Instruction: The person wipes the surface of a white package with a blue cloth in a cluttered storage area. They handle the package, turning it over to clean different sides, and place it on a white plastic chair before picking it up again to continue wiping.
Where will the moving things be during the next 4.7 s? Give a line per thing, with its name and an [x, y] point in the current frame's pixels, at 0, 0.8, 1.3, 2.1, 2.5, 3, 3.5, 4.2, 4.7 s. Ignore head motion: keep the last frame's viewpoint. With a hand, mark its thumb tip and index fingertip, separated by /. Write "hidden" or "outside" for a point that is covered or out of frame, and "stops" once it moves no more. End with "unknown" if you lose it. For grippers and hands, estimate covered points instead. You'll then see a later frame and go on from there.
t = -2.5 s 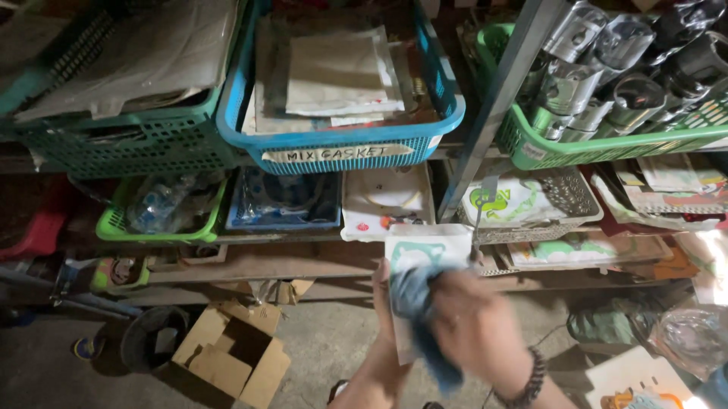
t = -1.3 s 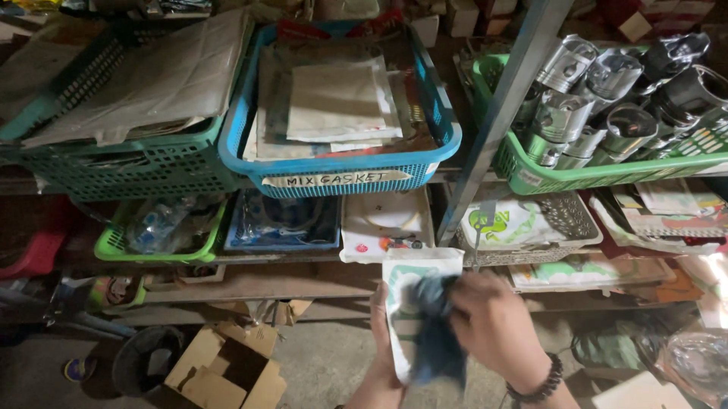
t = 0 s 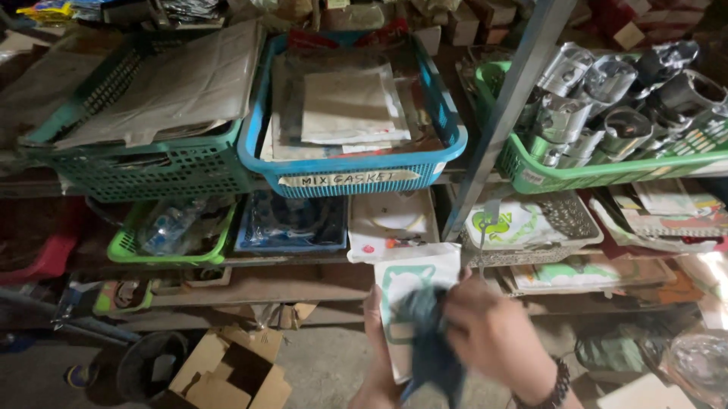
white gasket package: [421, 309] [442, 317] [425, 310] [449, 315] [453, 296] [432, 297] [429, 318] [451, 312] [421, 300]
blue cloth: [430, 339] [440, 303] [403, 366] [419, 341] [483, 326] [463, 372] [412, 362] [434, 332] [403, 374]
left hand: [364, 294]/[396, 280] [381, 296]/[418, 284] [382, 293]/[412, 284] [399, 287]/[446, 271] [416, 282]/[441, 269] [437, 308]/[427, 253] [386, 301]/[433, 283] [414, 310]/[449, 296] [369, 284]/[422, 257]
right hand: [450, 335]/[441, 317] [455, 305]/[446, 289] [414, 369]/[415, 353] [429, 334]/[429, 316] [489, 322]/[499, 300] [474, 364]/[464, 340] [433, 359]/[427, 340] [452, 336]/[447, 324] [422, 393]/[421, 369]

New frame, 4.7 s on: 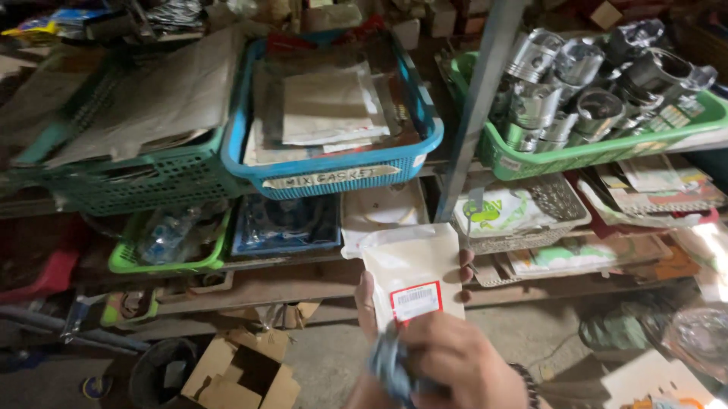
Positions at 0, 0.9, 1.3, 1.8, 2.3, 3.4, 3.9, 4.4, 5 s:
white gasket package: [414, 293] [401, 296] [406, 303] [410, 314] [417, 304] [425, 307] [436, 307] [435, 298] [484, 309]
blue cloth: [392, 366] [399, 360] [383, 378] [418, 332] [399, 347] [398, 348] [435, 330] [415, 345] [458, 349]
left hand: [362, 281]/[413, 251] [358, 304]/[405, 255] [364, 343]/[398, 307] [357, 306]/[401, 271] [366, 291]/[398, 275] [373, 280]/[440, 249] [393, 285]/[434, 261] [389, 273]/[441, 248] [445, 277]/[520, 274]
right hand: [412, 384]/[410, 361] [425, 370]/[409, 348] [410, 375]/[398, 361] [438, 337]/[431, 320] [417, 343]/[414, 324] [411, 347]/[401, 323] [437, 322]/[438, 305] [431, 335]/[428, 325] [475, 352]/[479, 337]

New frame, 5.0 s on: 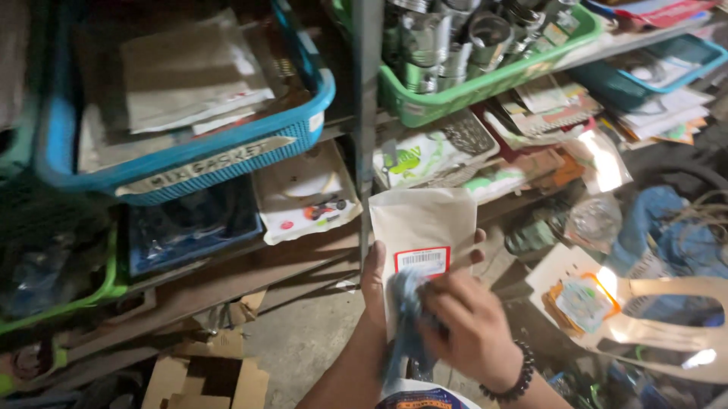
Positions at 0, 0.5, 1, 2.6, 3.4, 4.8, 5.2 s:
white gasket package: [423, 264] [457, 268] [492, 276] [479, 239] [480, 248] [466, 228] [471, 223]
blue cloth: [405, 316] [448, 300] [502, 292] [468, 283] [477, 263] [446, 285] [463, 279]
left hand: [377, 243]/[450, 217] [414, 247]/[474, 232] [453, 246]/[501, 243] [434, 223]/[473, 208] [439, 223]/[489, 228] [425, 206]/[495, 187] [424, 207]/[491, 181]
right hand: [422, 312]/[422, 298] [463, 302]/[462, 288] [509, 287]/[516, 261] [474, 281]/[477, 264] [477, 255]/[488, 251] [461, 289]/[463, 265] [469, 283]/[471, 258]

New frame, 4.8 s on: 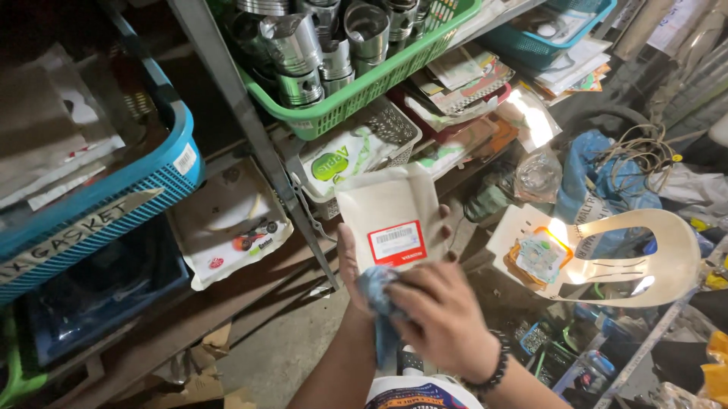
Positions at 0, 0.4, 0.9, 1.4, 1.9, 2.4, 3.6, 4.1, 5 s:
white gasket package: [392, 236] [393, 232] [399, 232] [407, 231] [424, 246] [422, 249] [424, 254] [399, 250] [394, 257]
blue cloth: [381, 304] [398, 292] [426, 269] [412, 280] [409, 239] [418, 235] [400, 242] [409, 255] [377, 289]
left hand: [345, 223]/[414, 186] [341, 227]/[406, 182] [351, 225]/[422, 184] [364, 226]/[429, 183] [376, 231]/[425, 230] [381, 239]/[423, 239] [391, 254]/[420, 261] [350, 247]/[402, 222] [338, 250]/[396, 227]
right hand: [398, 303]/[393, 280] [406, 293]/[401, 269] [429, 274]/[428, 255] [421, 276]/[423, 257] [421, 238]/[415, 208] [428, 230]/[420, 198] [419, 240]/[400, 205] [413, 246]/[403, 226] [379, 279]/[383, 279]

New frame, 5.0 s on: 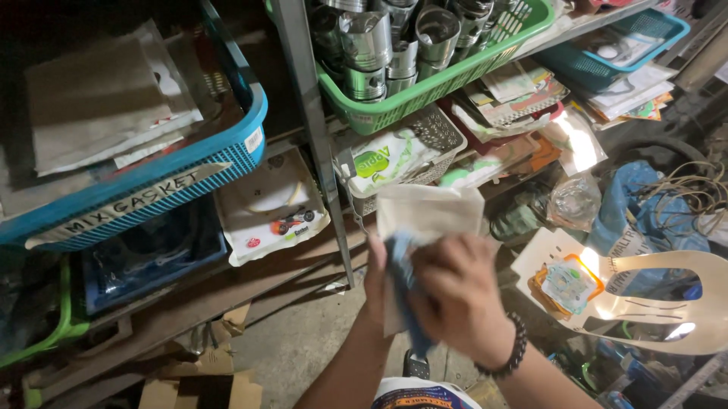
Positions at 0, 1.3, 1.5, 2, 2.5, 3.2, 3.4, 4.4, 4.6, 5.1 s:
white gasket package: [425, 256] [420, 265] [418, 265] [414, 262] [396, 258] [333, 259] [348, 244] [358, 266] [380, 277] [364, 282]
blue cloth: [406, 284] [416, 286] [399, 305] [411, 276] [398, 299] [383, 285] [401, 267] [367, 289] [361, 290] [353, 330]
left hand: [371, 242]/[431, 227] [364, 253]/[428, 245] [364, 255]/[424, 237] [357, 250]/[425, 254] [343, 248]/[409, 221] [285, 280]/[339, 208] [317, 266]/[343, 239] [324, 260]/[355, 239] [341, 258]/[368, 241] [316, 263]/[357, 242]
right hand: [408, 275]/[413, 275] [421, 277]/[413, 261] [411, 292]/[404, 276] [415, 272]/[412, 259] [410, 293]/[395, 273] [389, 280]/[388, 272] [404, 256]/[405, 224] [378, 267]/[367, 244] [372, 272]/[358, 247] [355, 301]/[352, 297]

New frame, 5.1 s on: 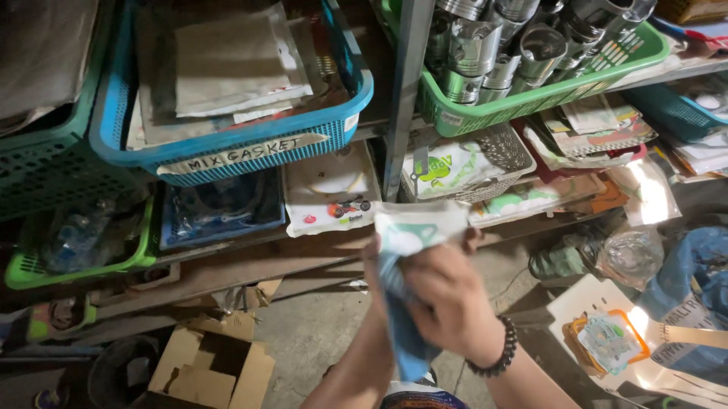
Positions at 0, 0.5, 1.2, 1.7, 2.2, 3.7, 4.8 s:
white gasket package: [419, 273] [402, 268] [419, 276] [401, 276] [366, 270] [242, 126] [203, 24]
blue cloth: [402, 312] [393, 320] [423, 262] [395, 302] [393, 300] [302, 167] [258, 41]
left hand: [378, 244]/[420, 234] [357, 240]/[400, 217] [376, 255]/[417, 239] [345, 251]/[377, 223] [308, 240]/[378, 195] [219, 195]/[196, 141] [154, 64]/[157, 53]
right hand: [408, 287]/[407, 282] [398, 303]/[397, 296] [431, 249]/[424, 234] [406, 303]/[395, 283] [412, 310]/[403, 287] [322, 169]/[302, 127] [268, 4]/[285, 3]

